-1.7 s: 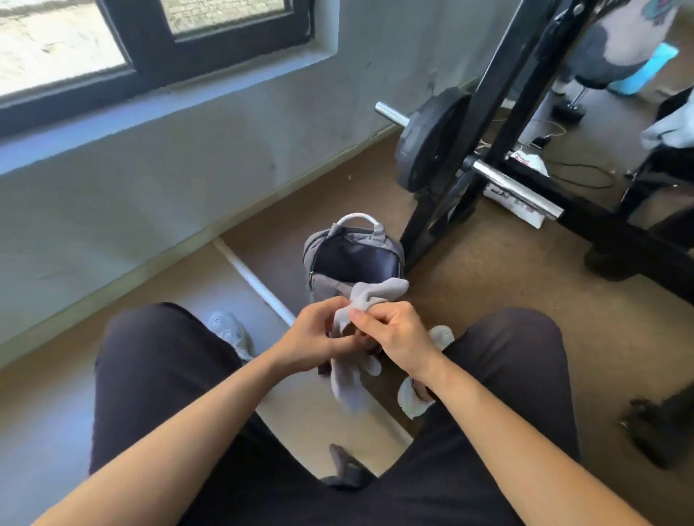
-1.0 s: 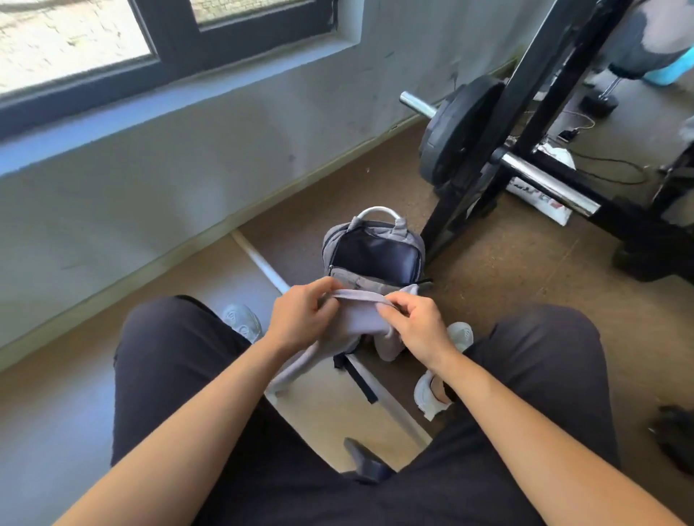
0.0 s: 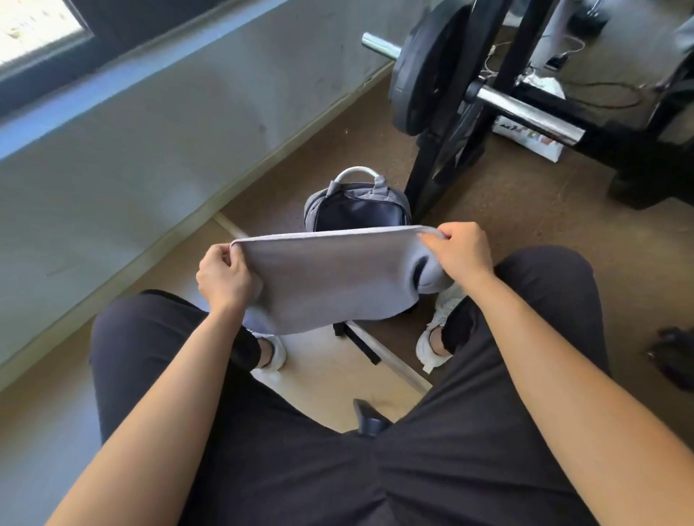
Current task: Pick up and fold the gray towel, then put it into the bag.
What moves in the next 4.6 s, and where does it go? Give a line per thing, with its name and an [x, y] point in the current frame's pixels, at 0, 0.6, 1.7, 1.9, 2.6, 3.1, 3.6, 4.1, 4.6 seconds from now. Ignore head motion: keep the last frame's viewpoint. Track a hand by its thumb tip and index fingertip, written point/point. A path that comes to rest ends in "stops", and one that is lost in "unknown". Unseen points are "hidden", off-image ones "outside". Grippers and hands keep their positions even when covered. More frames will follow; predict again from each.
gray towel: [334, 275] [354, 297] [358, 275] [350, 294] [356, 292] [329, 318] [362, 313] [381, 283] [389, 274]
left hand: [229, 246]/[234, 253] [286, 252]/[291, 264] [349, 296]/[366, 253] [339, 287]/[354, 256] [346, 280]/[354, 250] [349, 276]/[350, 258] [348, 265]/[350, 252] [349, 293]/[356, 287] [372, 288]/[375, 269]
right hand: [426, 234]/[450, 251] [401, 241]/[385, 248] [364, 274]/[352, 242] [377, 270]/[366, 247] [374, 256]/[379, 245] [351, 287]/[346, 281] [360, 278]/[354, 278] [397, 239]/[393, 237] [386, 237]/[385, 231]

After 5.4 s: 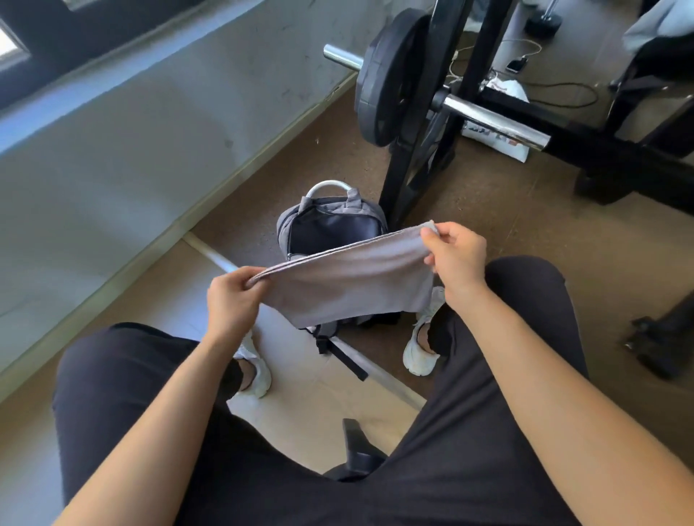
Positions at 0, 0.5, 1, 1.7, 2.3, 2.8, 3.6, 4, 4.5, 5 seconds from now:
gray towel: [349, 279] [326, 296] [336, 307] [330, 322] [337, 324] [336, 332] [331, 316] [331, 325] [336, 318] [322, 306]
left hand: [265, 282]/[274, 281] [244, 258]/[248, 279] [297, 278]/[290, 296] [332, 298]/[325, 307] [309, 298]/[306, 291] [304, 312]/[316, 303] [279, 304]/[303, 301] [280, 290]/[291, 300] [328, 320]/[333, 314] [303, 286]/[320, 281]
right hand: [428, 229]/[422, 233] [416, 241]/[414, 247] [376, 263]/[377, 267] [339, 295]/[338, 289] [347, 301]/[344, 294] [351, 314]/[340, 308] [364, 305]/[359, 294] [337, 301]/[347, 310] [381, 238]/[358, 251] [359, 253]/[337, 266]

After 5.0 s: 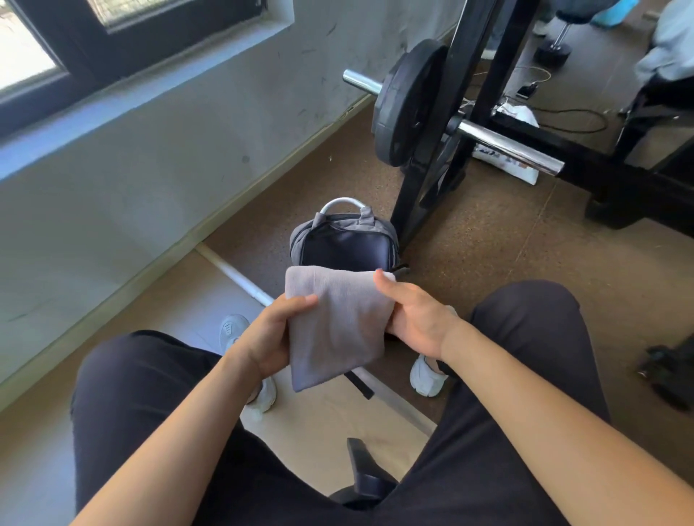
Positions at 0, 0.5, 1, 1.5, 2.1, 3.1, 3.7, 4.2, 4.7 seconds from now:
gray towel: [337, 323] [342, 298] [344, 303] [345, 309] [342, 291] [348, 331] [357, 291] [351, 241] [353, 281]
gray backpack: [344, 255] [344, 255] [344, 255] [344, 255] [344, 255] [344, 255] [344, 255] [325, 211] [325, 206]
left hand: [321, 302]/[336, 298] [323, 282]/[316, 284] [314, 284]/[318, 270] [322, 296]/[324, 293] [311, 300]/[315, 275] [332, 342]/[335, 309] [348, 301]/[344, 252] [334, 269]/[327, 240] [336, 289]/[331, 234]
right hand: [376, 272]/[352, 283] [372, 274]/[378, 287] [382, 265]/[366, 264] [370, 295]/[365, 282] [377, 289]/[368, 262] [385, 309]/[386, 312] [360, 304]/[364, 290] [354, 249]/[359, 242] [371, 289]/[363, 273]

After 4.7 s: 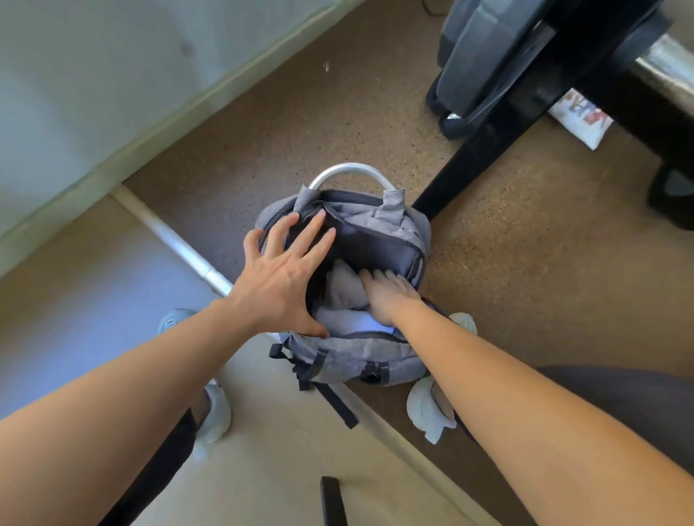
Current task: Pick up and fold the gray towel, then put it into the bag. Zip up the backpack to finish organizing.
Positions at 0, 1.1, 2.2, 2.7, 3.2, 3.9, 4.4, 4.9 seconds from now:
gray backpack: [345, 291] [347, 290] [340, 279] [341, 277] [347, 281] [342, 289] [344, 288] [358, 297]
left hand: [328, 336]/[326, 230] [314, 280]/[325, 227] [272, 274]/[270, 296] [256, 258]/[248, 274] [277, 271]/[271, 283] [281, 294]/[263, 293] [278, 285]/[242, 286] [362, 272]/[357, 256]
right hand: [375, 303]/[365, 274] [342, 301]/[350, 279] [360, 264]/[362, 264] [355, 254]/[353, 252] [268, 281]/[275, 261] [293, 256]/[291, 261] [387, 240]/[394, 250] [392, 262]/[398, 272]

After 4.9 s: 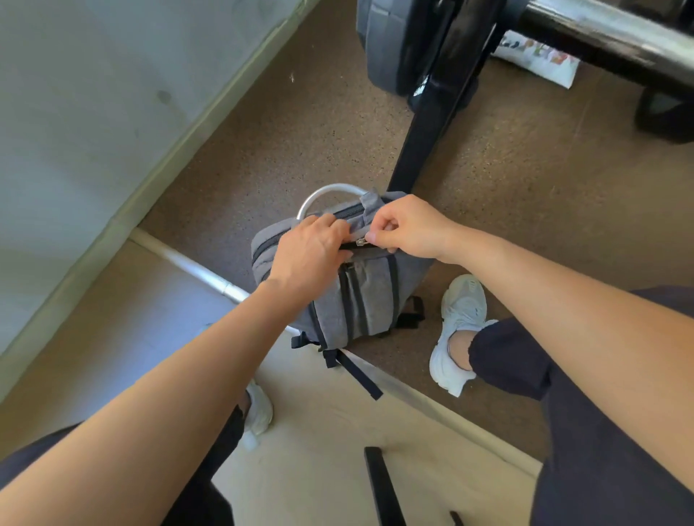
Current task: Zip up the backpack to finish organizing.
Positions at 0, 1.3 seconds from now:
left hand: [346, 251]/[339, 238] [339, 267]/[343, 246]
right hand: [368, 236]/[375, 244] [437, 283]/[438, 289]

